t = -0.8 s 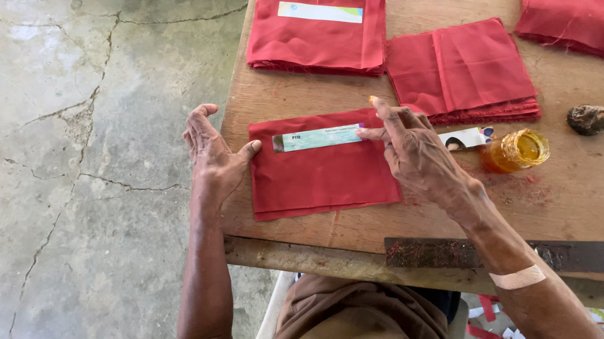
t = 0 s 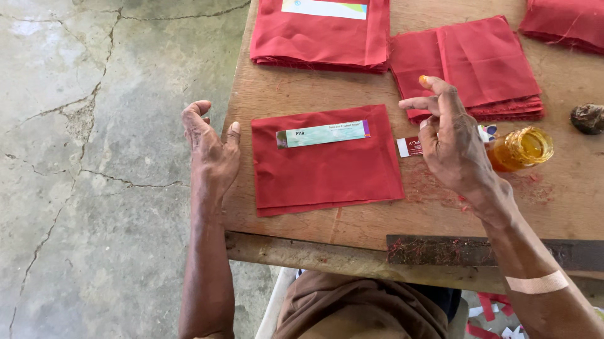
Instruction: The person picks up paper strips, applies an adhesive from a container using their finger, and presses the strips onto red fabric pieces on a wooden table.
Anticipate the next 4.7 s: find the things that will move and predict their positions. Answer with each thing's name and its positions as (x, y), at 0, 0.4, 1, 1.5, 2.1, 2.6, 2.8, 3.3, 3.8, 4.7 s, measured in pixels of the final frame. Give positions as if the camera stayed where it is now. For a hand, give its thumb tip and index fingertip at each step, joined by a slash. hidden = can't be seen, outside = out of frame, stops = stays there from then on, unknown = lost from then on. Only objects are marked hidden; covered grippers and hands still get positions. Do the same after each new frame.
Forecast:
red fabric piece with pale green paper strip: (327, 160) (327, 160) (327, 160) (329, 161) (315, 154) (331, 151) (337, 151) (346, 149) (328, 116) (468, 94)
left hand: (240, 125)/(207, 103) (294, 146)/(247, 100) (353, 170)/(336, 125) (305, 161)/(287, 115) (263, 144)/(236, 107) (276, 130)/(265, 119) (288, 124)/(285, 96) (343, 126)/(312, 19) (279, 66)/outside (342, 99)/(335, 19)
right hand: (426, 120)/(427, 79) (297, 174)/(305, 121) (367, 152)/(367, 110) (380, 148)/(381, 109) (355, 145)/(359, 105) (388, 142)/(410, 89) (374, 149)/(416, 65) (326, 143)/(335, 34) (382, 120)/(406, 34) (527, 48)/(518, 40)

